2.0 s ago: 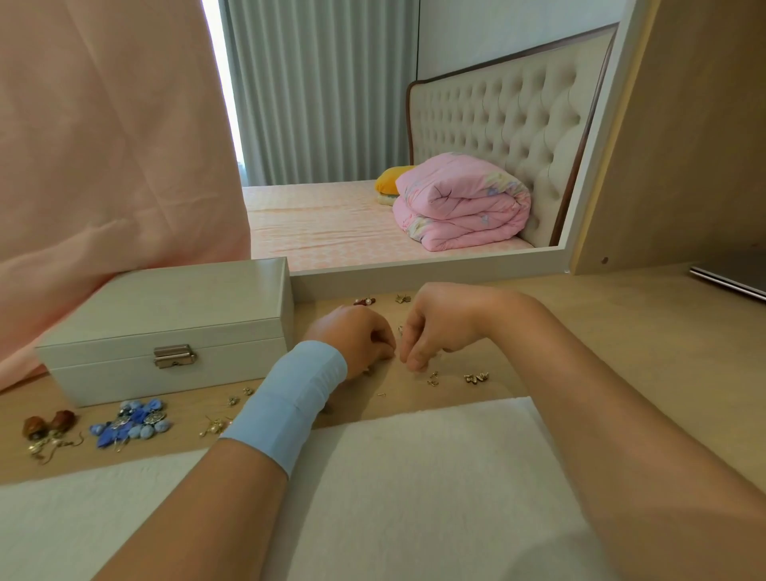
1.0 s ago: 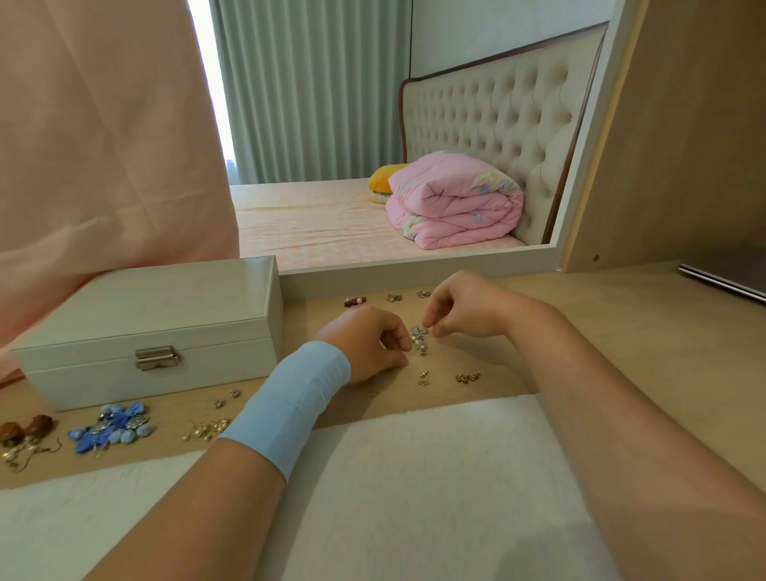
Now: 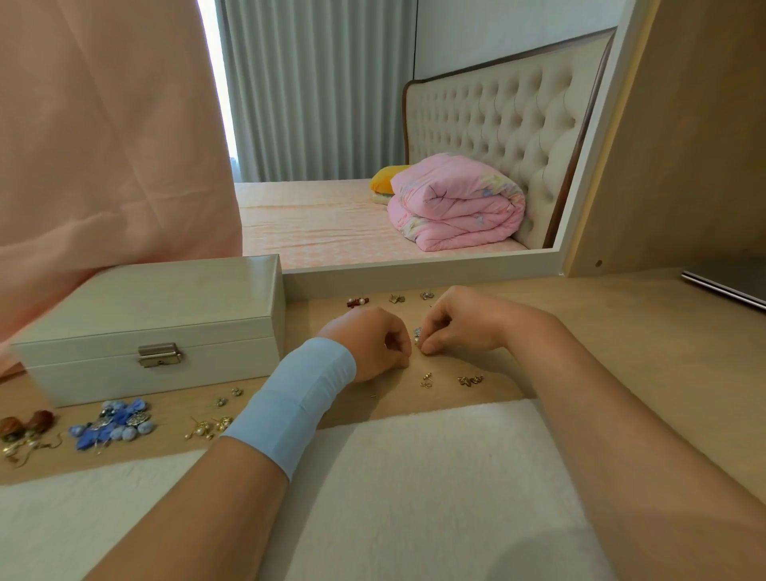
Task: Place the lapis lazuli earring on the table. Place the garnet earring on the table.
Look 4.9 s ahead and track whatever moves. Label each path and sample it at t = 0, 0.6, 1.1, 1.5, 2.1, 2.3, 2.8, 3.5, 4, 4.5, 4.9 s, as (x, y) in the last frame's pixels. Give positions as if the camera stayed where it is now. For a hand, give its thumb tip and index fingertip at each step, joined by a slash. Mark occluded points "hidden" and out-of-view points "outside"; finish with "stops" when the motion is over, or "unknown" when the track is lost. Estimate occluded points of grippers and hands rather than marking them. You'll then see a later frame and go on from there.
pale turquoise silver earring: (416, 333) (416, 333) (416, 333) (416, 333) (416, 333) (416, 333) (416, 333) (416, 333) (416, 333) (390, 323) (390, 325)
small beaded hook earring: (419, 344) (427, 316) (425, 297) (386, 296) (367, 302) (370, 302) (375, 311) (351, 361) stops
bluish silver earring: hidden hidden (421, 334) (421, 334) (421, 334) (421, 334) (421, 334) (421, 334) (421, 334) (421, 332) (409, 322)
left hand: (407, 354)/(410, 355) (426, 344)/(426, 346) (439, 302)/(422, 289) (385, 285)/(392, 281) (369, 289)/(375, 291) (370, 291)/(374, 293) (377, 296)/(384, 297) (361, 355)/(366, 352) (393, 317)/(403, 310) (384, 315)/(389, 317) (382, 321)/(393, 320)
right hand: (421, 350)/(418, 348) (425, 302)/(425, 309) (424, 287)/(420, 294) (417, 306)/(415, 310) (445, 294)/(433, 289) (431, 297)/(425, 297) (419, 306)/(420, 304) (430, 298)/(422, 299) (430, 312)/(428, 316) (425, 325)/(417, 325) (408, 310)/(403, 312)

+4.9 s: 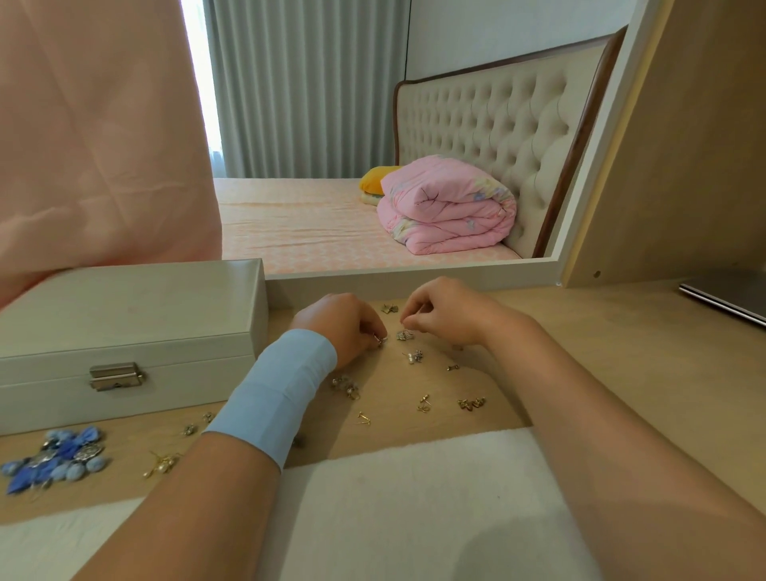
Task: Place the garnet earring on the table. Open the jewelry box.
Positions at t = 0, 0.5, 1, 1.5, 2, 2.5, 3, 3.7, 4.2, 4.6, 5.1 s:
cream jewelry box: (126, 344) (126, 344) (126, 344) (126, 344) (126, 344) (126, 344) (126, 344) (126, 344) (105, 346) (104, 347) (100, 341)
pale turquoise silver earring: (383, 340) (383, 343) (401, 339) (388, 346) (388, 346) hidden hidden hidden hidden hidden hidden
left hand: (375, 334)/(386, 333) (377, 337)/(389, 338) (398, 342)/(408, 334) (381, 316)/(384, 317) (365, 305)/(363, 309) (392, 364)/(392, 357) (290, 249)/(291, 250) (158, 296)/(162, 281) (113, 371)/(80, 403) (130, 374)/(103, 411) (131, 371)/(100, 412)
right hand: (402, 323)/(397, 325) (424, 349)/(420, 346) (421, 341)/(416, 335) (407, 359)/(402, 354) (400, 338)/(395, 337) (414, 333)/(415, 330) (373, 322)/(364, 328) (229, 292)/(215, 277) (187, 364)/(128, 315) (171, 357)/(144, 308) (164, 333)/(156, 288)

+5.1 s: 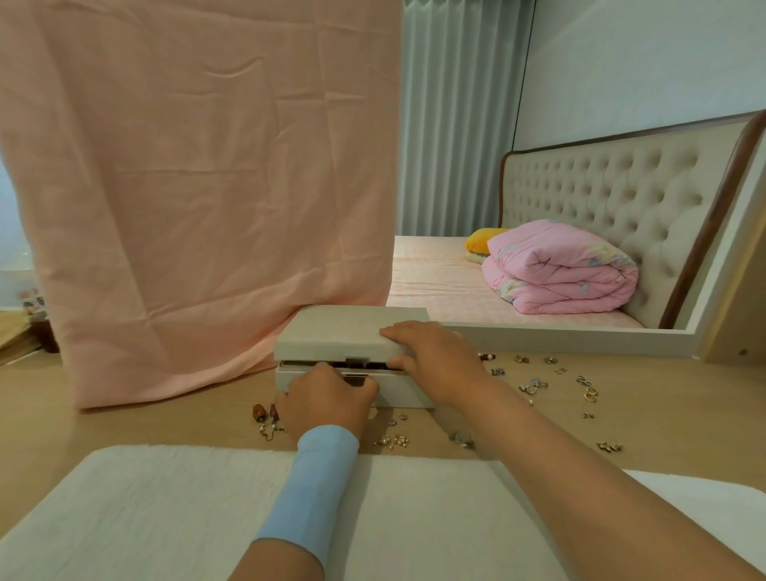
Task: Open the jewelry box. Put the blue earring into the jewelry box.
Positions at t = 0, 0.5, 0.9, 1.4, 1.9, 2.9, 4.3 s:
cream jewelry box: (353, 352) (365, 343) (373, 324) (381, 328) stops
blue beaded earrings: (332, 423) (332, 423) (332, 423) (332, 423) (332, 423) (331, 436) (365, 324)
left hand: (368, 374)/(348, 397) (313, 311)/(290, 302) (341, 292)/(304, 246) (345, 325)/(323, 299) (350, 331)/(321, 307) (315, 433)/(331, 433) (367, 326)/(367, 321)
right hand: (387, 353)/(380, 323) (408, 299)/(416, 281) (426, 285)/(432, 260) (413, 303)/(439, 261) (420, 311)/(436, 265) (332, 434)/(329, 432) (367, 325)/(366, 314)

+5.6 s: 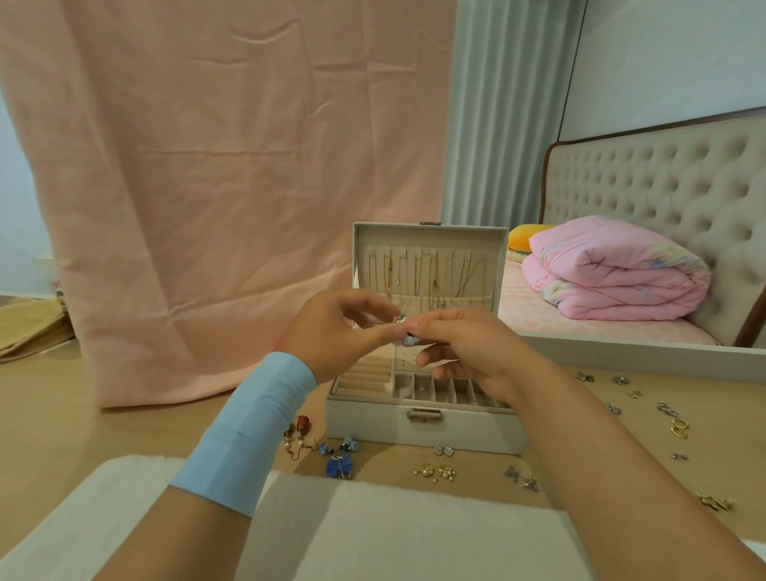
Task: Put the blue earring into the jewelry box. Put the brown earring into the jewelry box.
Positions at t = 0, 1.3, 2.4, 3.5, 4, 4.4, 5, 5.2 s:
blue beaded earrings: (407, 332) (400, 383) (404, 393) stops
blue flower earrings: (339, 460) (339, 460) (339, 460) (328, 423) (384, 336) (405, 344) (408, 382) (405, 389)
left hand: (404, 322)/(403, 313) (398, 375)/(391, 376) (388, 379)/(392, 378) (334, 423)/(332, 414) (379, 345)/(377, 330) (410, 345)/(397, 324) (407, 387)/(391, 387) (393, 384)/(388, 376)
right hand: (402, 323)/(399, 328) (399, 373)/(392, 369) (423, 362)/(396, 370) (335, 401)/(335, 416) (391, 322)/(381, 332) (406, 342)/(400, 333) (407, 369)/(399, 372) (413, 373)/(390, 376)

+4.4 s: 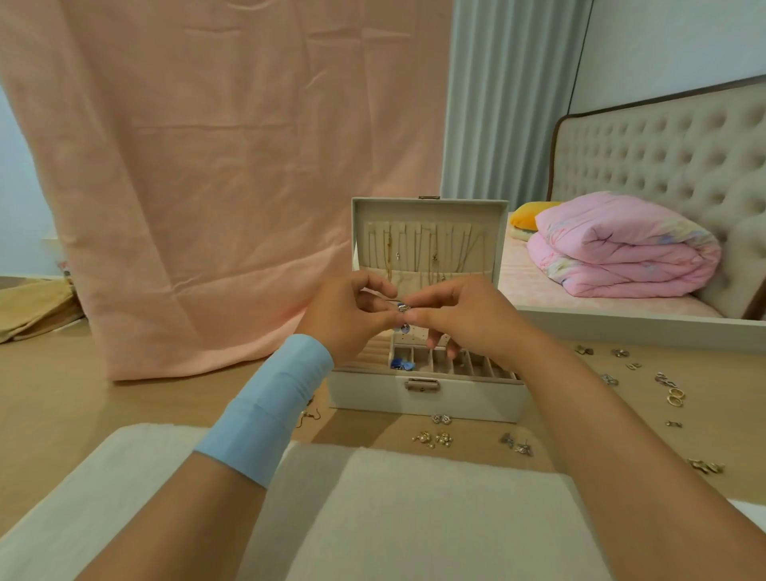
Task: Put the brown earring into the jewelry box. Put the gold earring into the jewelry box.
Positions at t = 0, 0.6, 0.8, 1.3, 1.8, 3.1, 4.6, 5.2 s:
blue flower earrings: (402, 316) (407, 354) (404, 361) (414, 361) (401, 361) stops
brown bead earring: (305, 400) (305, 400) (305, 400) hidden hidden (283, 415) (427, 337) (420, 363)
brown bead earring: hidden hidden hidden hidden hidden (271, 409) (378, 304) (401, 314)
left hand: (407, 317)/(395, 297) (405, 359)/(390, 359) (392, 356)/(387, 348) (414, 361)/(397, 353) (396, 348)/(406, 350) (280, 411)/(282, 407) (376, 281)/(392, 295) (402, 315)/(408, 303)
right hand: (403, 315)/(398, 306) (406, 342)/(398, 344) (412, 346)/(389, 349) (425, 332)/(400, 338) (406, 356)/(404, 362) (315, 422)/(279, 405) (425, 341)/(413, 318) (417, 362)/(410, 361)

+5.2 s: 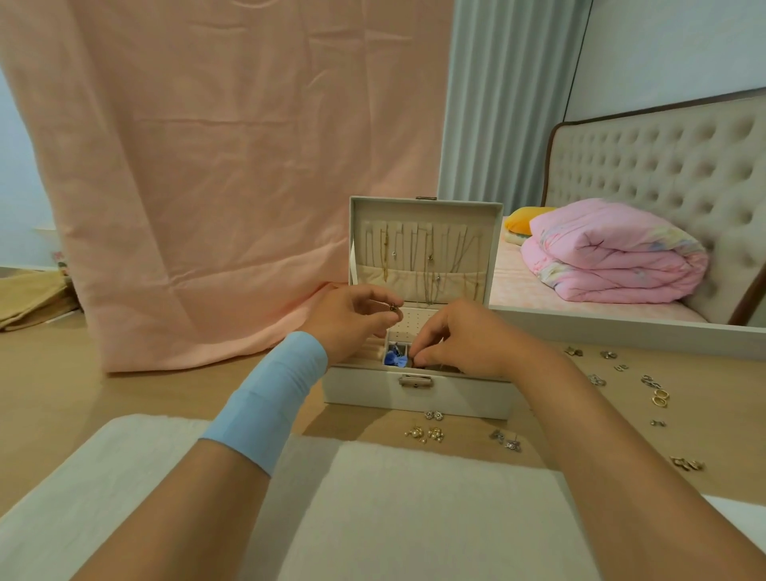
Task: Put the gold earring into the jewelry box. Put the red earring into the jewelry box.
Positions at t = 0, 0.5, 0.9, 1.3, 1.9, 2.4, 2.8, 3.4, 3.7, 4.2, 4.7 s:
brown bead earring: (396, 311) (413, 343) (420, 345) (418, 350) (418, 360) stops
gold pearl earring: (436, 434) (436, 434) (436, 434) (436, 434) (436, 434) (436, 434) (428, 437) (428, 394) (427, 391) (422, 330) (403, 297)
gold pearl earring: (416, 432) (416, 432) (416, 432) (416, 432) (416, 432) (416, 432) (418, 433) (416, 388) (417, 389) (397, 326) (388, 270)
left hand: (398, 313)/(403, 300) (410, 340)/(416, 333) (416, 340)/(414, 340) (418, 328)/(415, 333) (418, 349)/(413, 348) (417, 383)/(421, 384) (423, 439)/(427, 421) (412, 396)/(412, 393) (420, 392)/(423, 398) (397, 324)/(397, 326) (386, 264)/(390, 261)
right hand: (411, 359)/(404, 358) (433, 352)/(419, 355) (424, 351)/(421, 337) (426, 342)/(418, 341) (428, 344)/(410, 354) (429, 388)/(426, 395) (428, 431)/(422, 428) (420, 402)/(408, 379) (422, 400)/(412, 373) (422, 337)/(417, 319) (400, 294)/(396, 290)

